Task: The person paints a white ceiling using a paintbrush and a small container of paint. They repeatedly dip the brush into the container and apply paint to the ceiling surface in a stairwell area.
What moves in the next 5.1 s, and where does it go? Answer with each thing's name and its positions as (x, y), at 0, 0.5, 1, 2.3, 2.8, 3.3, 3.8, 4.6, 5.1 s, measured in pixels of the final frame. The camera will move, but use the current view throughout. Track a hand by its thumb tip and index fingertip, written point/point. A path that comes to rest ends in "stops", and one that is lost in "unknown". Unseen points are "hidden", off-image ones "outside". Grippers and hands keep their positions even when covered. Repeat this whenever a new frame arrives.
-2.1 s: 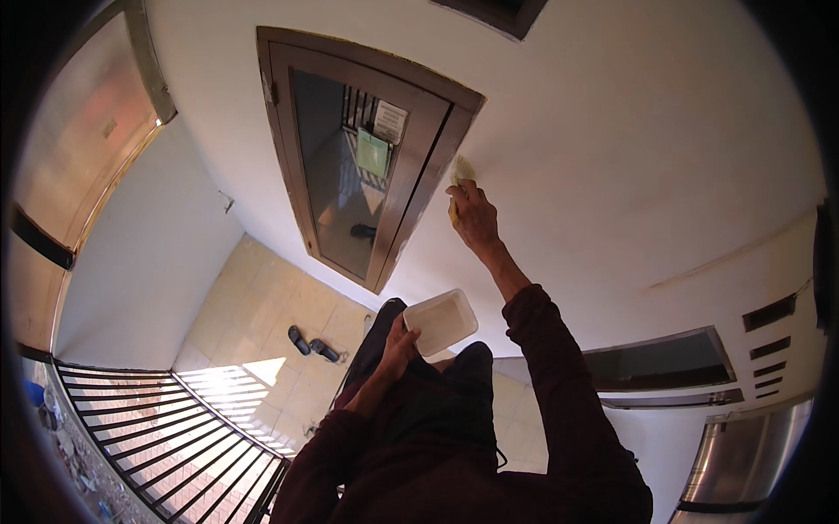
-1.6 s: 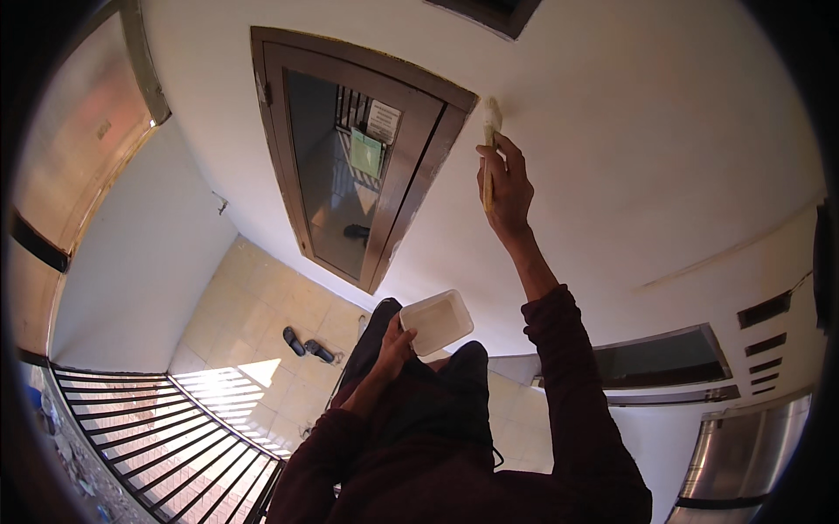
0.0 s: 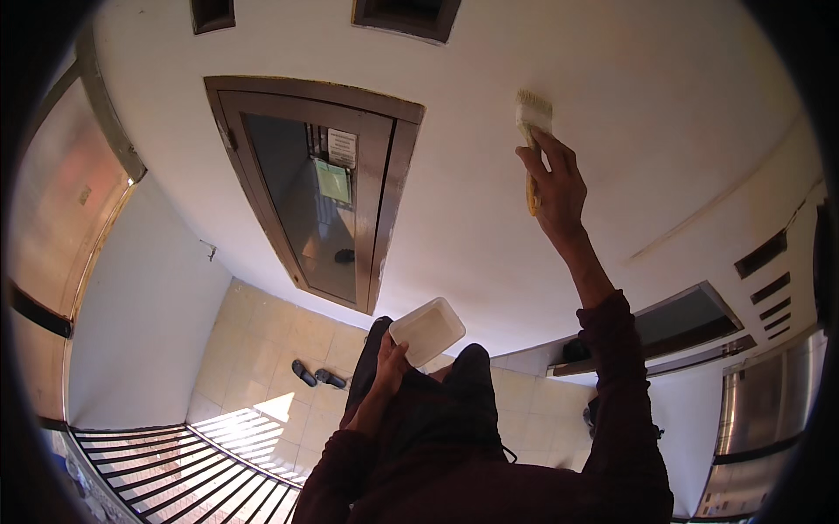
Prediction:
paintbrush with yellow handle: (532, 144) (474, 217) (518, 141) (479, 284) (494, 294) (559, 173) (542, 101) outside (489, 84)
white plastic paint tray: (427, 331) (426, 331) (426, 332) (442, 302) (437, 297) (426, 322) (427, 329) stops
left hand: (406, 342)/(401, 324) (405, 342)/(402, 325) (406, 344)/(403, 325) (421, 318)/(415, 296) (415, 314)/(409, 295) (405, 335)/(401, 318) stops
right hand: (526, 166)/(523, 153) (478, 232)/(472, 218) (516, 165)/(508, 149) (474, 288)/(474, 283) (512, 290)/(501, 287) (572, 178)/(567, 167) (543, 103)/(543, 91) outside (480, 89)/(484, 74)

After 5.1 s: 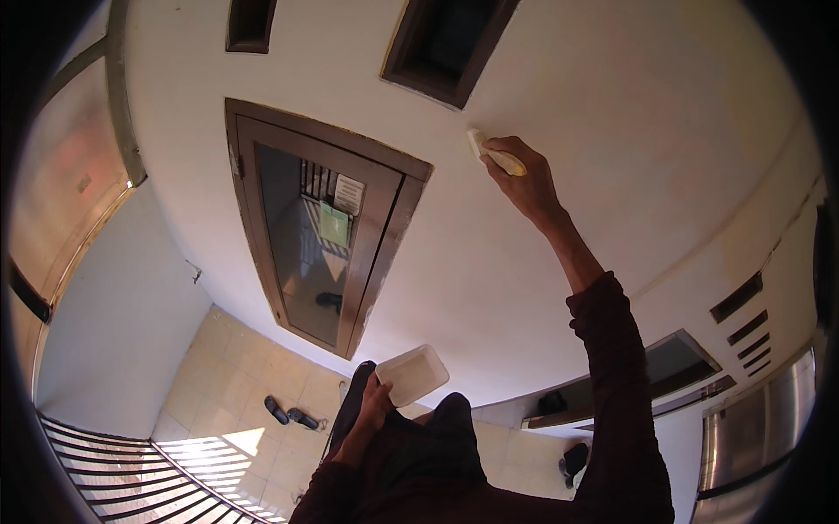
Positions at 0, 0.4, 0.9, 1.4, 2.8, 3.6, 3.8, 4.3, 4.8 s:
paintbrush with yellow handle: (493, 153) (551, 88) (476, 160) (554, 35) (515, 77) (558, 76) (550, 74) (525, 113) (510, 133)
right hand: (484, 156)/(490, 144) (535, 91)/(539, 75) (466, 160)/(471, 146) (545, 36)/(551, 29) (518, 87)/(509, 71) (558, 75)/(560, 69) (551, 74)/(554, 68) (525, 114)/(528, 106) (512, 134)/(515, 126)

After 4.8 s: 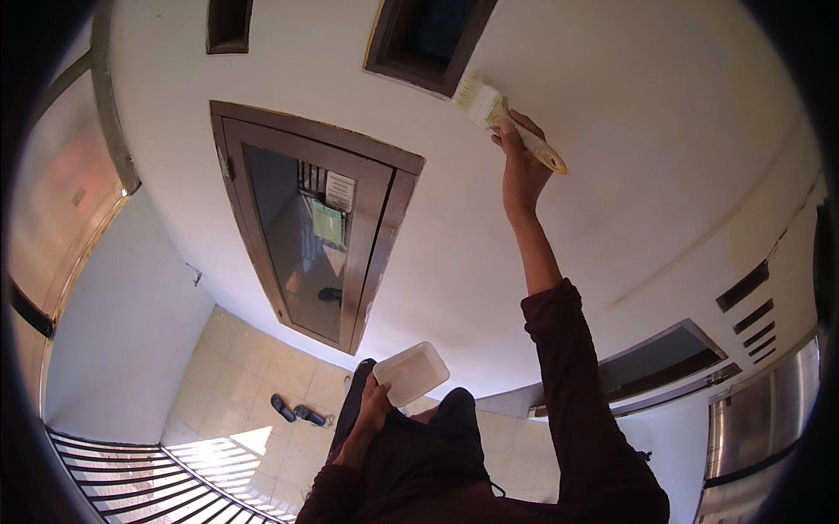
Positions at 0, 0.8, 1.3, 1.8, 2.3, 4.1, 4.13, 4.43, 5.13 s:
paintbrush with yellow handle: (506, 121) (460, 153) (502, 80) (478, 138) outside (476, 115) (480, 98) outside (448, 212)
right hand: (508, 121)/(511, 113) (459, 165)/(457, 152) (497, 89)/(498, 75) (480, 145)/(474, 132) outside (475, 120)/(479, 114) (479, 110)/(485, 105) outside (446, 219)/(443, 206)

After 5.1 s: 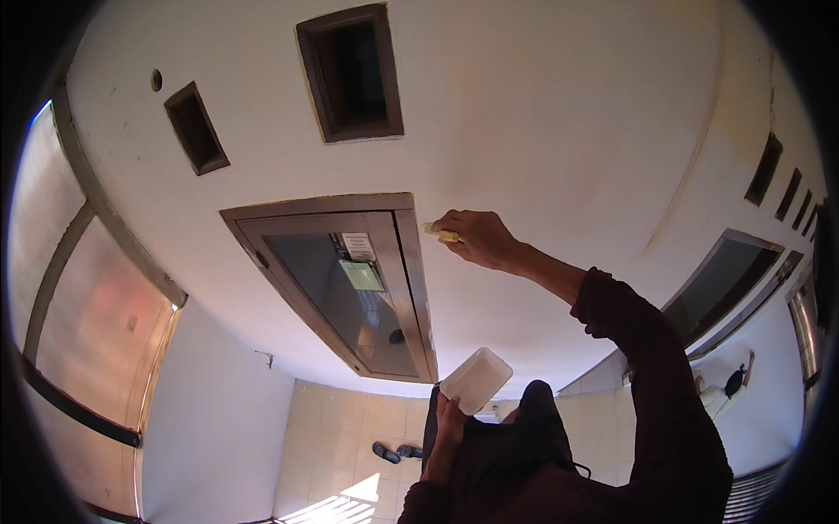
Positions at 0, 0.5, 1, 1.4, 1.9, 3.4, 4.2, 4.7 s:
paintbrush with yellow handle: (443, 234) (517, 284) (486, 314) (507, 305) (532, 209) (483, 147) outside outside
white plastic paint tray: (476, 381) (474, 341) (467, 339) (463, 333) (463, 327) (469, 370) stops
left hand: (458, 396)/(454, 380) (456, 364)/(447, 345) (456, 359)/(444, 342) (450, 351)/(441, 337) (446, 349)/(438, 333) (452, 390)/(447, 377) stops
right hand: (443, 241)/(437, 231) (516, 291)/(515, 283) (485, 321)/(485, 311) (510, 300)/(506, 299) (544, 209)/(539, 202) (481, 153)/(477, 141) outside outside

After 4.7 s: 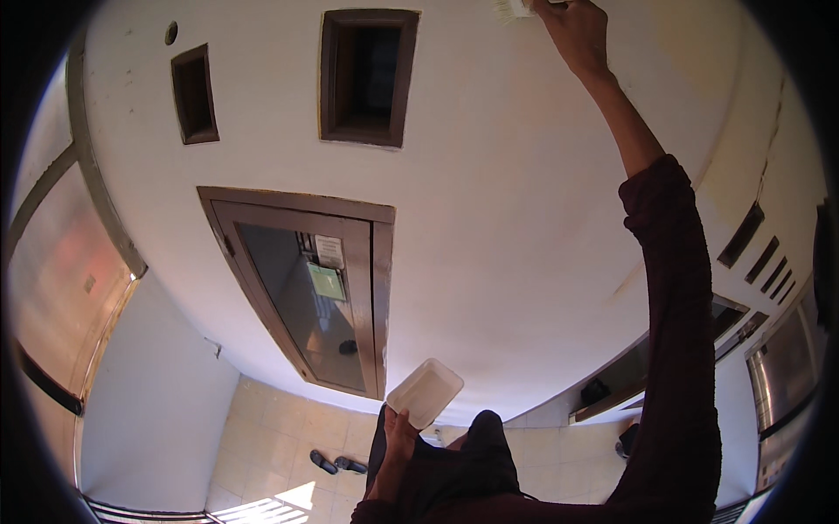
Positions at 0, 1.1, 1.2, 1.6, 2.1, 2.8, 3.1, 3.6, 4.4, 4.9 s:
paintbrush with yellow handle: (527, 7) (489, 65) (473, 91) (471, 30) (469, 111) (493, 79) (470, 113) (475, 125) (448, 223) (449, 196)
right hand: outside (487, 68)/(482, 53) (480, 101)/(467, 89) (470, 31)/(473, 25) (474, 120)/(462, 110) (491, 82)/(489, 68) (475, 122)/(466, 114) (469, 129)/(471, 119) (448, 232)/(444, 220) (453, 211)/(443, 200)

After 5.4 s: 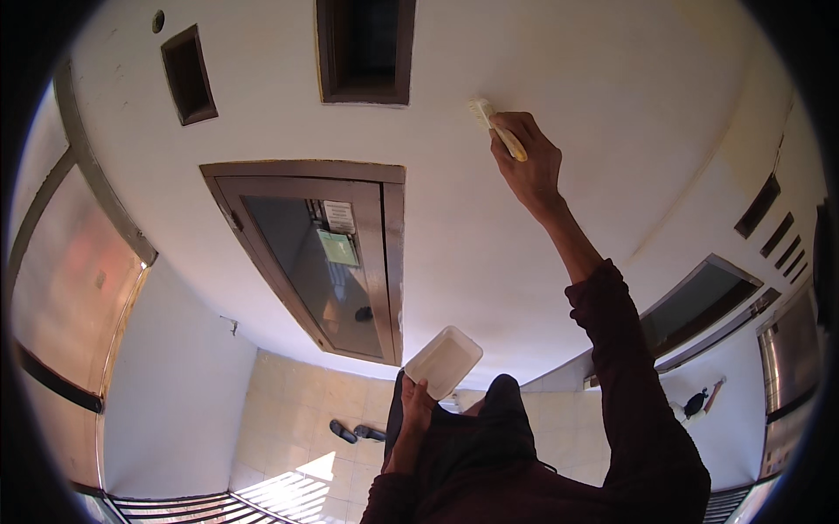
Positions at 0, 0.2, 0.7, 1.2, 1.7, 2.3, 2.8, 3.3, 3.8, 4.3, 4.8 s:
paintbrush with yellow handle: (498, 128) (499, 135) (496, 141) (482, 199) (495, 75) (427, 174) outside (459, 226) (525, 358) (539, 324) (494, 330)
white plastic paint tray: (443, 363) (445, 361) (446, 364) (448, 362) (449, 364) (444, 361) (443, 361) (448, 365) (460, 369) (461, 341) (462, 348)
left hand: (424, 378)/(421, 364) (426, 378)/(422, 363) (426, 379)/(423, 365) (428, 379)/(426, 364) (429, 379)/(426, 364) (425, 378)/(420, 363) (423, 379)/(419, 363) (428, 381)/(424, 365) (437, 384)/(435, 370) (442, 365)/(433, 343) (453, 373)/(435, 347)
right hand: (493, 130)/(495, 120) (498, 148)/(495, 135) (500, 147)/(490, 136) (483, 215)/(479, 205) (499, 79)/(490, 69) (433, 176)/(428, 169) outside (456, 235)/(455, 220) (540, 355)/(533, 353) (540, 324)/(539, 317) (486, 332)/(489, 324)

